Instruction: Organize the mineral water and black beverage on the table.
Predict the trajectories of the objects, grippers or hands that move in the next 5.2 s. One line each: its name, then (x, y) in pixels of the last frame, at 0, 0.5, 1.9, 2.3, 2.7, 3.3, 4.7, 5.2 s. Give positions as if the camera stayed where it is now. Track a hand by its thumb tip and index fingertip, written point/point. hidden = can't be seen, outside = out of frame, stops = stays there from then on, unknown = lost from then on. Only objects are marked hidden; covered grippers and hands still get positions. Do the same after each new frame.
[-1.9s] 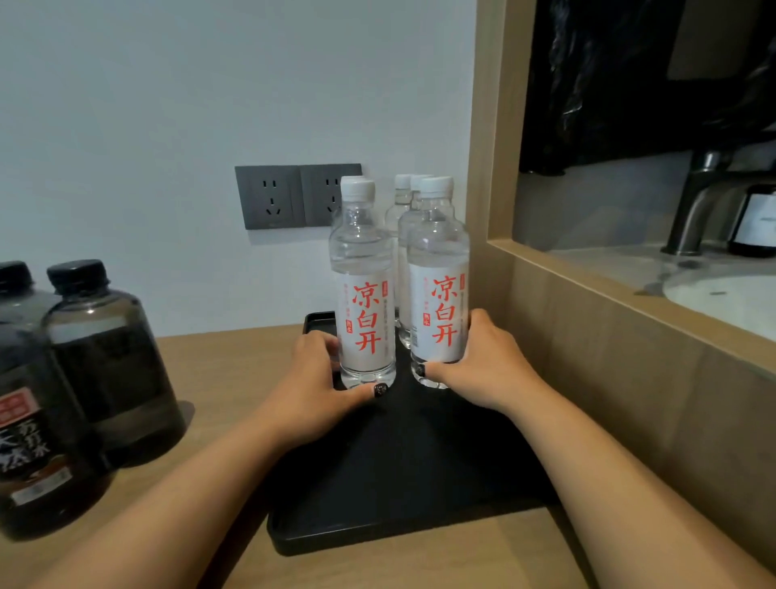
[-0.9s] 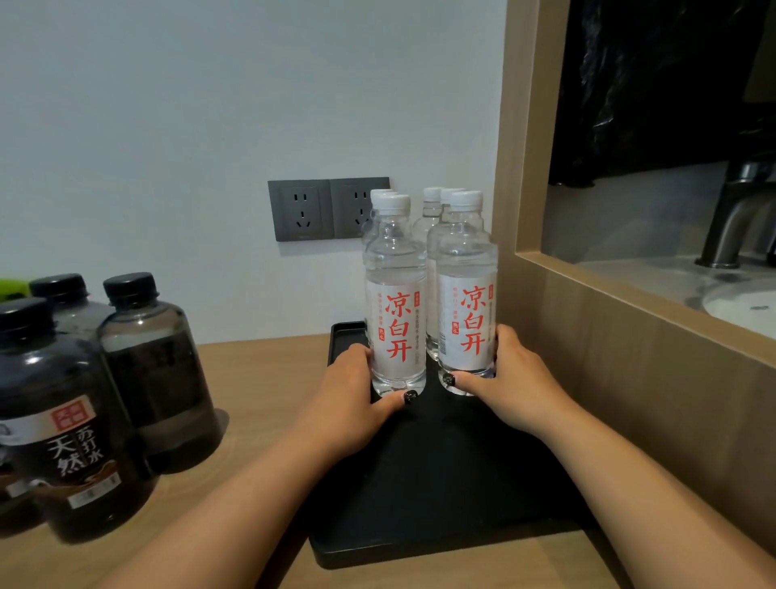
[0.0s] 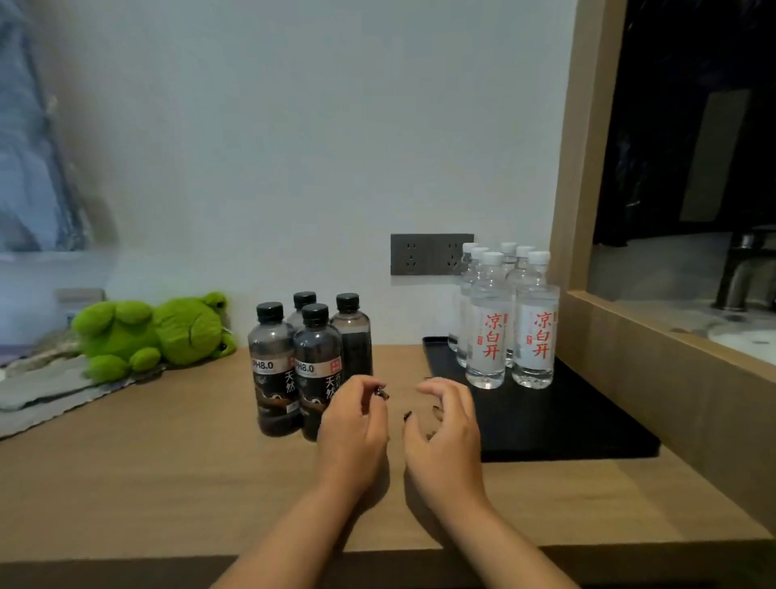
black PH8.0 beverage bottle: (318, 364) (320, 367) (403, 408) (488, 356) (517, 345) (505, 348) stops
black PH8.0 beverage bottle: (274, 370) (273, 365) (346, 402) (372, 403) (382, 394) stops
left hand: (378, 391)/(387, 384) (284, 393)/(236, 342) (367, 449)/(354, 403) (394, 454)/(371, 398) (402, 444)/(382, 392) (409, 449)/(382, 389) stops
right hand: (407, 412)/(412, 384) (307, 410)/(341, 360) (387, 468)/(414, 398) (456, 404)/(495, 353) (491, 384)/(521, 353) (488, 388)/(507, 352) (486, 383)/(514, 352) (487, 375)/(504, 346)

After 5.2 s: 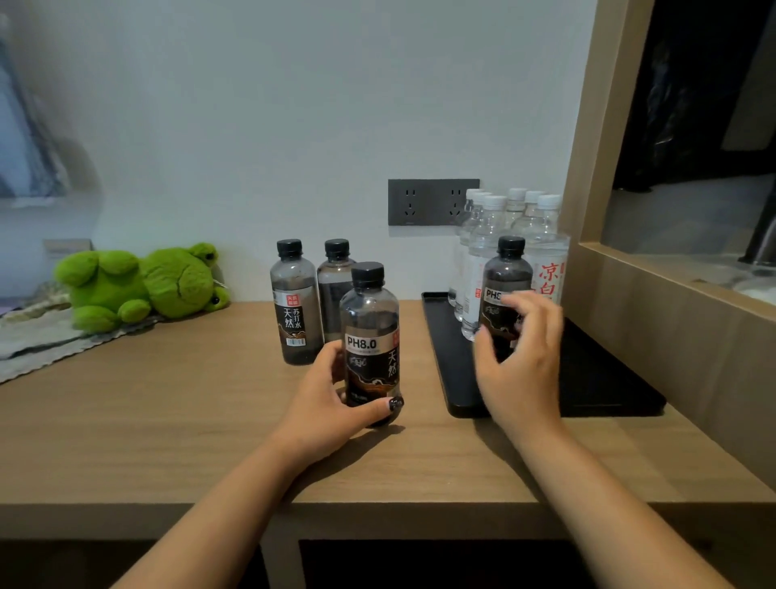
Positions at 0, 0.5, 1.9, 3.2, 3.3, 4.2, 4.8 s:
black PH8.0 beverage bottle: (371, 344) (374, 341) (618, 306) (567, 297) (565, 297) (559, 300) (556, 298)
left hand: (391, 404)/(365, 340) (383, 409)/(357, 339) (529, 392)/(470, 307) (505, 371)/(516, 334) (505, 371)/(516, 336) (498, 357)/(498, 314) (442, 374)/(448, 353)
right hand: (481, 328)/(502, 297) (379, 365)/(395, 325) (584, 335)/(606, 305) (548, 347)/(577, 312) (543, 345)/(576, 316) (538, 350)/(572, 321) (480, 383)/(476, 371)

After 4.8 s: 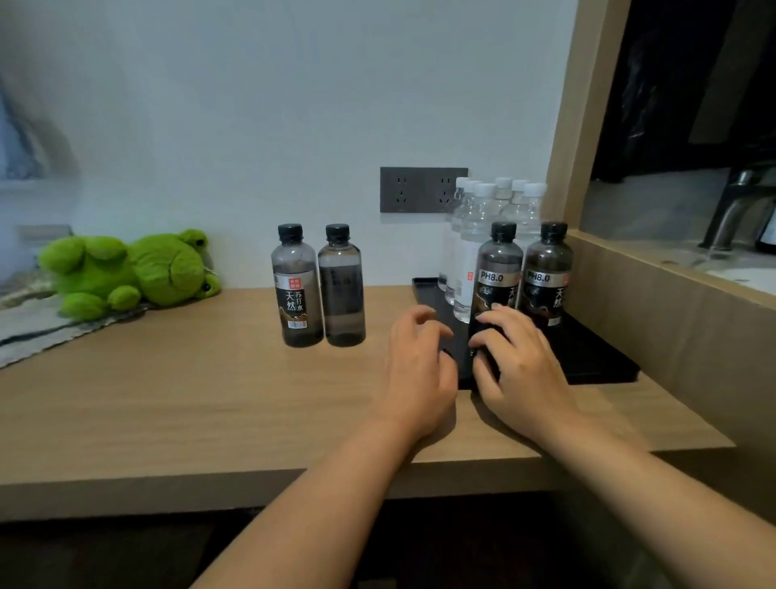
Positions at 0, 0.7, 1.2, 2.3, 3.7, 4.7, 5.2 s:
black PH8.0 beverage bottle: (342, 287) (342, 287) (342, 287) (336, 304) (560, 271) (521, 302) (520, 298)
black PH8.0 beverage bottle: (297, 287) (296, 283) (297, 292) (273, 314) (424, 306) stops
left hand: (443, 349)/(448, 330) (312, 317)/(273, 288) (317, 316)/(300, 299) (299, 333)/(272, 319) (439, 329)/(421, 303) (444, 330)/(429, 303) (443, 330)/(428, 302)
right hand: (478, 357)/(474, 346) (357, 295)/(379, 275) (390, 289)/(388, 287) (329, 300)/(358, 280) (528, 309)/(553, 270) (494, 340)/(525, 296) (498, 337)/(524, 297)

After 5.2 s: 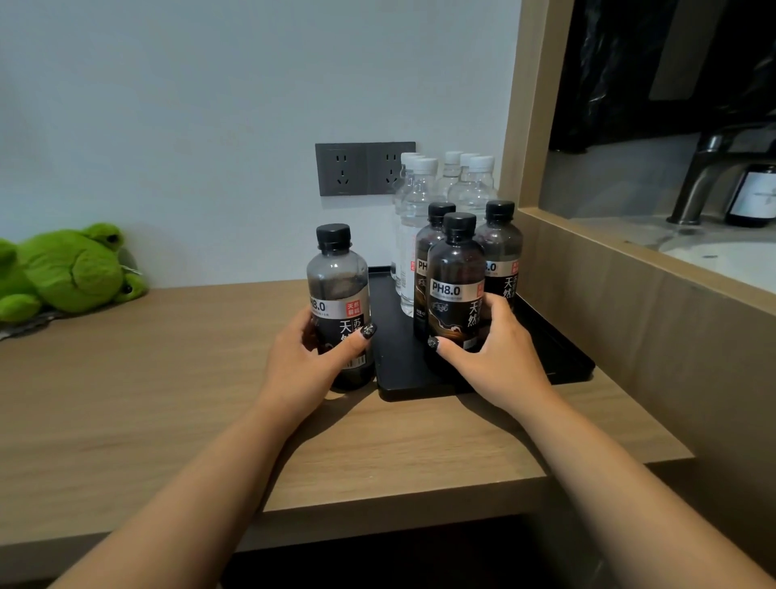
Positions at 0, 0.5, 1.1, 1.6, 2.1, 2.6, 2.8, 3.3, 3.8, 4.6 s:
black PH8.0 beverage bottle: (341, 306) (341, 308) (329, 339) (368, 357) (406, 367) (421, 365) (445, 365) (608, 303) (529, 289) (517, 290)
left hand: (368, 335)/(349, 302) (372, 344)/(347, 303) (363, 399)/(337, 351) (377, 451)/(364, 367) (378, 454)/(354, 352) (361, 419)/(341, 342) (374, 422)/(349, 342) (440, 383)/(389, 314) (437, 380)/(385, 313) (438, 383)/(381, 327)
right hand: (436, 338)/(468, 290) (440, 341)/(465, 294) (445, 320)/(455, 282) (333, 357)/(349, 309) (405, 400)/(444, 337) (393, 426)/(445, 346) (418, 429)/(465, 353) (563, 355)/(609, 301) (503, 321)/(549, 270) (493, 337)/(531, 287)

